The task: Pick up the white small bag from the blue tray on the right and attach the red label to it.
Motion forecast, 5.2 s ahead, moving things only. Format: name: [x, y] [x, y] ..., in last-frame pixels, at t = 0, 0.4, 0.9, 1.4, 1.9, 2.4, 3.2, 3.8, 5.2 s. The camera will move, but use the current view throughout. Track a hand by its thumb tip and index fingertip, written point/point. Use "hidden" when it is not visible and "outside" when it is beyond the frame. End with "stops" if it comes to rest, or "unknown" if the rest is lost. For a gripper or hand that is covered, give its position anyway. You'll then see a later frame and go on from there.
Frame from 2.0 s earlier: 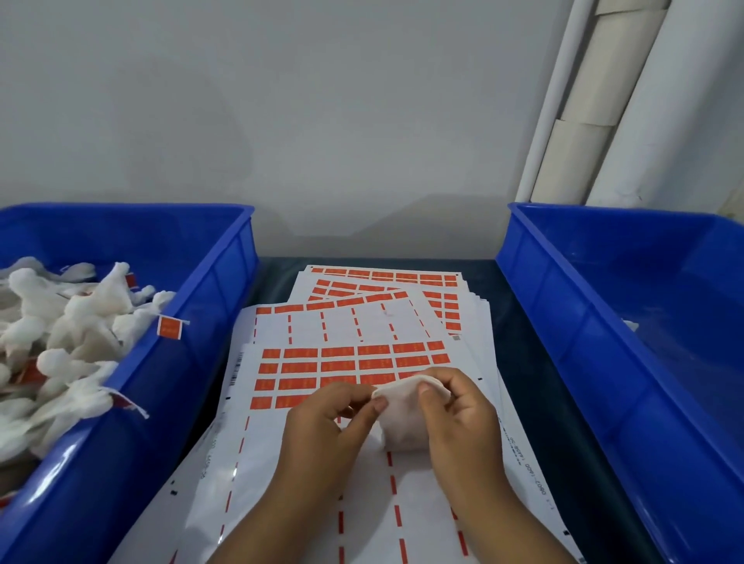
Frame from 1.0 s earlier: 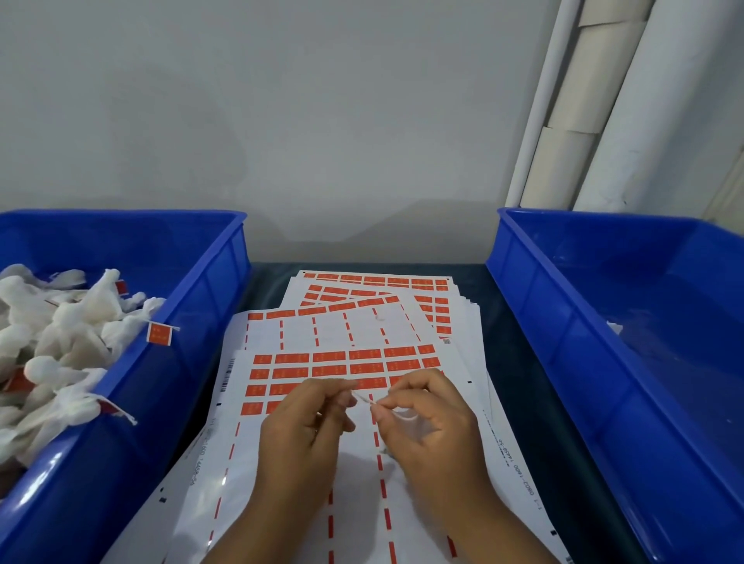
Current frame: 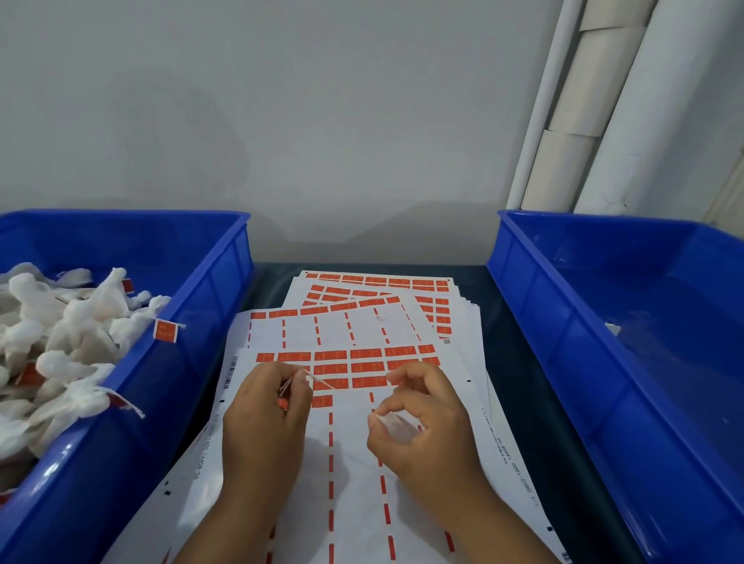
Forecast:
small white drawstring bag: [401, 427] [381, 434] [388, 450] [407, 405] [383, 430] [383, 421] [381, 427] [375, 429] [391, 479]
left hand: [304, 371]/[301, 374] [293, 366]/[294, 362] [279, 357]/[277, 354] [390, 418]/[395, 427] [367, 399]/[374, 400] [365, 393]/[372, 399] [373, 400]/[392, 411] [358, 397]/[378, 411] [333, 372]/[340, 376]
right hand: [358, 420]/[369, 414] [341, 424]/[347, 419] [353, 414]/[350, 439] [385, 391]/[377, 386] [357, 416]/[352, 430] [362, 406]/[365, 390] [372, 406]/[366, 394] [360, 413]/[362, 397] [360, 405]/[346, 411]

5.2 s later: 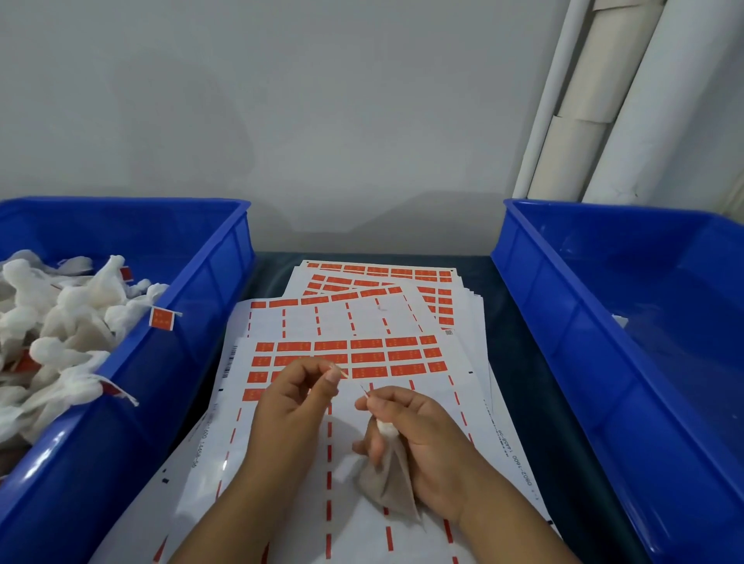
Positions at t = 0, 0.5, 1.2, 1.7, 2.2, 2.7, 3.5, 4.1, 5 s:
red folding label: [297, 391] [297, 391] [297, 391] [297, 391] [297, 391] [297, 391] [317, 405] [277, 365] [425, 394]
left hand: [332, 363]/[339, 366] [351, 393]/[315, 355] [344, 394]/[322, 370] [338, 392]/[323, 384] [326, 384]/[317, 388] [339, 402]/[314, 362] [329, 388]/[327, 386] [254, 345]/[258, 343] [385, 358]/[397, 365]
right hand: [359, 396]/[344, 402] [364, 391]/[352, 389] [370, 393]/[356, 397] [372, 391]/[358, 393] [376, 396]/[366, 394] [374, 398]/[359, 396] [363, 400]/[352, 407] [379, 384]/[373, 382] [421, 360]/[423, 350]

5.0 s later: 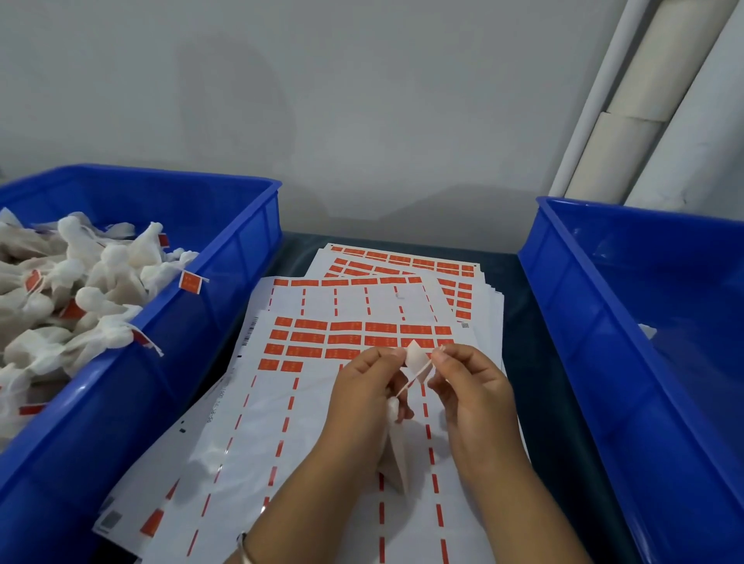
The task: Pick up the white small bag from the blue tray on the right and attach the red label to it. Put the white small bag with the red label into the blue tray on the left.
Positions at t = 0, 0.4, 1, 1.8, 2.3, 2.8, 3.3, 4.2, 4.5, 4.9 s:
small white drawstring bag: [393, 448] [390, 449] [392, 449] [397, 462] [393, 464] [392, 455] [397, 445] [393, 380] [394, 376] [350, 302]
red folding label: [417, 359] [422, 366] [432, 368] [448, 377] [438, 372] [426, 365] [436, 356] hidden hidden hidden
left hand: [395, 340]/[406, 348] [398, 339]/[408, 349] [416, 345]/[423, 352] [457, 374]/[445, 360] [454, 381]/[437, 362] [417, 348]/[424, 354] [424, 350]/[425, 349] [381, 348]/[386, 352] [384, 348]/[387, 346] [338, 260]/[328, 253]
right hand: [431, 346]/[433, 336] [433, 348]/[432, 341] [440, 345]/[438, 337] [446, 348]/[440, 337] [438, 342]/[433, 337] [433, 350]/[431, 333] [428, 349]/[439, 333] [418, 357]/[423, 349] [416, 357]/[409, 358] [410, 359]/[399, 375]

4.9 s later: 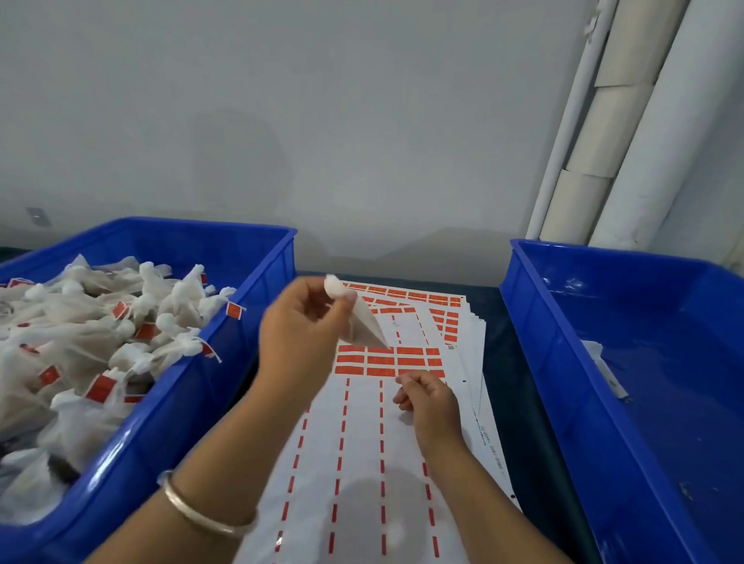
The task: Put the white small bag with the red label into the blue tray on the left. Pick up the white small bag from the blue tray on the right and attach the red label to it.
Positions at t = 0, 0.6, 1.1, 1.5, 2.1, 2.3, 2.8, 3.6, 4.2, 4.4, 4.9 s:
small white drawstring bag: [358, 319] [108, 267] [126, 296] hidden hidden hidden hidden hidden hidden hidden hidden
small white drawstring bag: [594, 354] [594, 354] [594, 354] [594, 354] [594, 354] [592, 355] [599, 337] [403, 316] [392, 385] [391, 390] [399, 407]
left hand: [349, 290]/[343, 285] [88, 249]/[96, 239] [130, 292]/[128, 273] [218, 275]/[230, 272] [374, 429]/[381, 428] [377, 433]/[381, 432] [380, 434]/[380, 432] [392, 325]/[361, 295] [380, 374]/[389, 360] [380, 377]/[387, 365] [353, 360]/[353, 354]
right hand: [404, 370]/[395, 383] [392, 379]/[383, 392] [372, 398]/[373, 410] [366, 413]/[356, 400] [633, 344]/[611, 340] [599, 357]/[605, 354] [645, 326]/[634, 339] [424, 276]/[420, 287] [365, 375]/[369, 346] [381, 373]/[381, 352] [381, 380]/[390, 382]

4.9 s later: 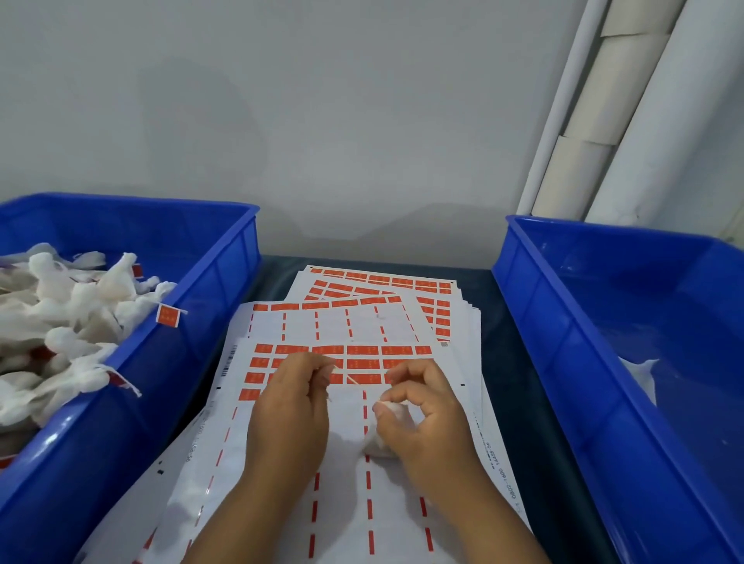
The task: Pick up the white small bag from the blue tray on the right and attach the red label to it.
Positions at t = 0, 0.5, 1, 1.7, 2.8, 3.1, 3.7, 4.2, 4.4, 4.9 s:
small white drawstring bag: [389, 430] [382, 448] [426, 404] [407, 399] [384, 408] [395, 396] [380, 407] [377, 405] [375, 400] [377, 396]
left hand: [330, 372]/[329, 366] [311, 358]/[311, 351] [359, 391]/[348, 404] [387, 405]/[387, 410] [365, 388]/[374, 399] [363, 384]/[369, 399] [373, 402]/[391, 413] [369, 408]/[379, 419] [368, 406]/[384, 408] [373, 380]/[393, 379]
right hand: [366, 400]/[377, 403] [370, 394]/[342, 431] [419, 366]/[400, 378] [382, 394]/[382, 389] [364, 392]/[368, 391] [381, 385]/[379, 386] [371, 406]/[371, 403] [366, 404]/[366, 398] [366, 401]/[363, 390] [369, 401]/[365, 388]

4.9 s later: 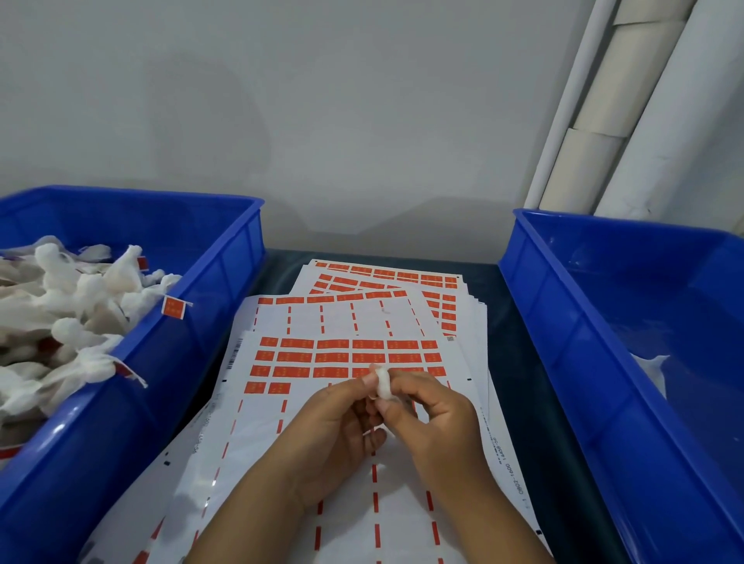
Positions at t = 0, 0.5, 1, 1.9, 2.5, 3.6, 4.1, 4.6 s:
small white drawstring bag: [384, 390] [389, 388] [388, 405] [419, 480] [418, 480] [413, 485] [412, 487] [401, 480]
red folding label: [267, 387] [267, 387] [267, 387] [267, 387] [267, 387] [269, 399] [272, 391] [235, 379]
left hand: [379, 373]/[400, 373] [376, 378]/[386, 395] [342, 356]/[348, 366] [298, 328]/[308, 336] [308, 396]/[280, 357] [299, 389]/[290, 376] [292, 387]/[284, 370] [229, 362]/[234, 366]
right hand: [375, 395]/[371, 382] [380, 391]/[381, 380] [372, 414]/[378, 393] [376, 399]/[358, 396] [370, 404]/[357, 408] [366, 405]/[350, 410] [365, 404]/[351, 404] [382, 395]/[369, 385]

